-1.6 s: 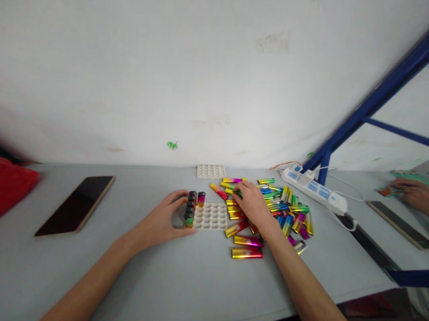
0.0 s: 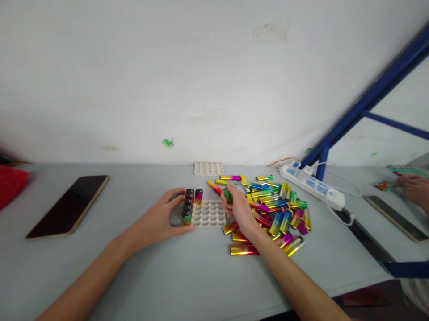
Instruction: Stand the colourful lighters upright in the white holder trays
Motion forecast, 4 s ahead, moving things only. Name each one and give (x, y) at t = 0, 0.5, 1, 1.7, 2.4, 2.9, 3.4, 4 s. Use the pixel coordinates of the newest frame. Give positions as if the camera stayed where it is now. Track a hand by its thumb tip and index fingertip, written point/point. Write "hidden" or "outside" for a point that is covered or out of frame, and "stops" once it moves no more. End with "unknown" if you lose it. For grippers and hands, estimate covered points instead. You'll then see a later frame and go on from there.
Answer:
green and gold lighter: (227, 195) (215, 197) (200, 204) (198, 201) stops
magenta and gold lighter: hidden hidden hidden hidden (234, 188) (233, 196) (228, 195) (224, 195)
right hand: (222, 176)/(226, 203) (211, 196)/(209, 193) (205, 202)/(202, 202) (227, 187)/(225, 191) (234, 191)/(234, 191) (229, 181)/(227, 195) unknown

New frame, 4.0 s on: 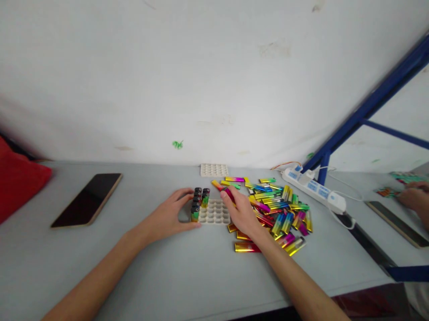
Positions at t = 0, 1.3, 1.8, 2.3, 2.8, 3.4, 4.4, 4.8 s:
magenta and gold lighter: (229, 194) (206, 200) stops
red and gold lighter: (219, 186) (219, 186) (221, 186) (228, 183) (239, 186) (232, 198) (211, 201) (206, 203)
right hand: (219, 191)/(218, 198) (219, 190)/(219, 191) (221, 190)/(220, 186) (225, 186)/(223, 182) (236, 174)/(230, 175) (216, 196)/(229, 206) (205, 193)/(214, 206) (199, 196)/(207, 202)

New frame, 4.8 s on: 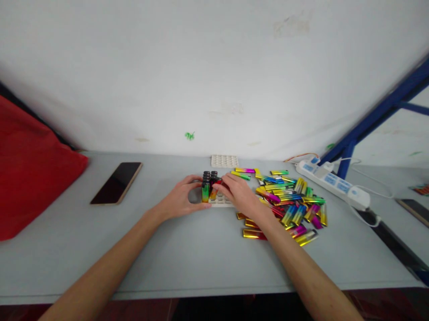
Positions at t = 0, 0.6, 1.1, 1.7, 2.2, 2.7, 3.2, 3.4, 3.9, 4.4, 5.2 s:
blue and gold lighter: hidden hidden (271, 177) (264, 167) (229, 183) (234, 187) (224, 198) (219, 197) (213, 197) (211, 200) (211, 200)
magenta and gold lighter: (246, 170) (246, 170) (246, 170) (246, 170) (246, 170) (246, 170) (246, 170) (246, 170) (246, 170) (244, 170) (237, 175)
right hand: (210, 185)/(217, 191) (207, 198)/(216, 196) (261, 177)/(260, 181) (260, 169)/(265, 168) (220, 180)/(227, 190) (223, 183)/(234, 195) (216, 192)/(231, 204) (212, 198)/(220, 203) (205, 202)/(214, 201) (248, 172)/(244, 169) (230, 173)/(234, 177)

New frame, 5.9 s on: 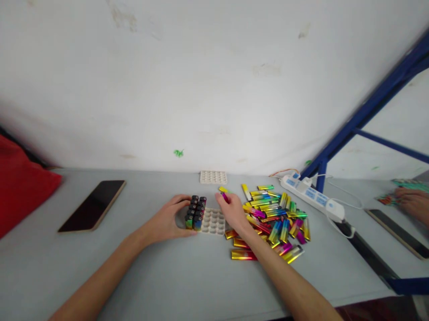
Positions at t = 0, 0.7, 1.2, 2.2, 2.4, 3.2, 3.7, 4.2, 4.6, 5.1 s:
magenta and gold lighter: (225, 197) (217, 205) (208, 206) (211, 202) stops
green and gold lighter: (225, 191) (225, 191) (225, 191) (235, 192) (233, 191) (225, 199) (213, 210) (212, 205) stops
silver and gold lighter: (247, 193) (247, 193) (247, 193) (247, 193) (247, 193) (247, 193) (247, 193) (247, 193) (247, 191) (237, 187)
right hand: (212, 192)/(223, 206) (211, 198)/(219, 210) (206, 212)/(207, 207) (231, 184)/(231, 180) (230, 182)/(229, 182) (216, 195)/(222, 207) (210, 204)/(219, 215) (200, 211)/(211, 211) (244, 194)/(243, 191) (236, 190)/(237, 185)

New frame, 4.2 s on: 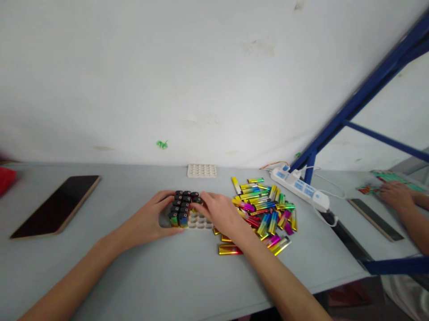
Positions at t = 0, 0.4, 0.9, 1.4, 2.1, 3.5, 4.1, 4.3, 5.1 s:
silver and gold lighter: (237, 185) (237, 184) (226, 181) (213, 195) (218, 195) (203, 210) (197, 208) stops
right hand: (187, 207)/(199, 206) (234, 187)/(234, 184) (226, 183)/(227, 179) (208, 184)/(207, 191) (210, 191)/(221, 205) (200, 200)/(207, 211) (194, 213)/(204, 216) (205, 198)/(212, 207) (236, 188)/(235, 182)

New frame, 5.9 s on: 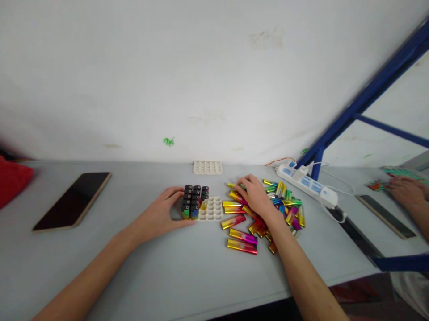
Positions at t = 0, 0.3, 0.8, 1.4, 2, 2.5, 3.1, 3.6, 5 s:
green and gold lighter: (236, 186) (236, 181) (230, 187) (228, 192) (208, 206) (206, 209) (203, 205) stops
magenta and gold lighter: hidden hidden hidden hidden hidden hidden hidden (301, 215) (230, 181)
left hand: (194, 221)/(188, 201) (192, 220)/(190, 200) (193, 220)/(188, 200) (191, 220)/(187, 200) (194, 222)/(190, 200) (194, 221)/(191, 201) (190, 218)/(185, 199) (190, 216)/(186, 199) (195, 212)/(189, 193)
right hand: (235, 185)/(235, 187) (232, 178)/(233, 182) (219, 180)/(224, 195) (216, 186)/(225, 199) (202, 205)/(212, 213) (197, 215)/(206, 214) (225, 182)/(231, 196) (293, 200)/(295, 201) (218, 173)/(224, 189)

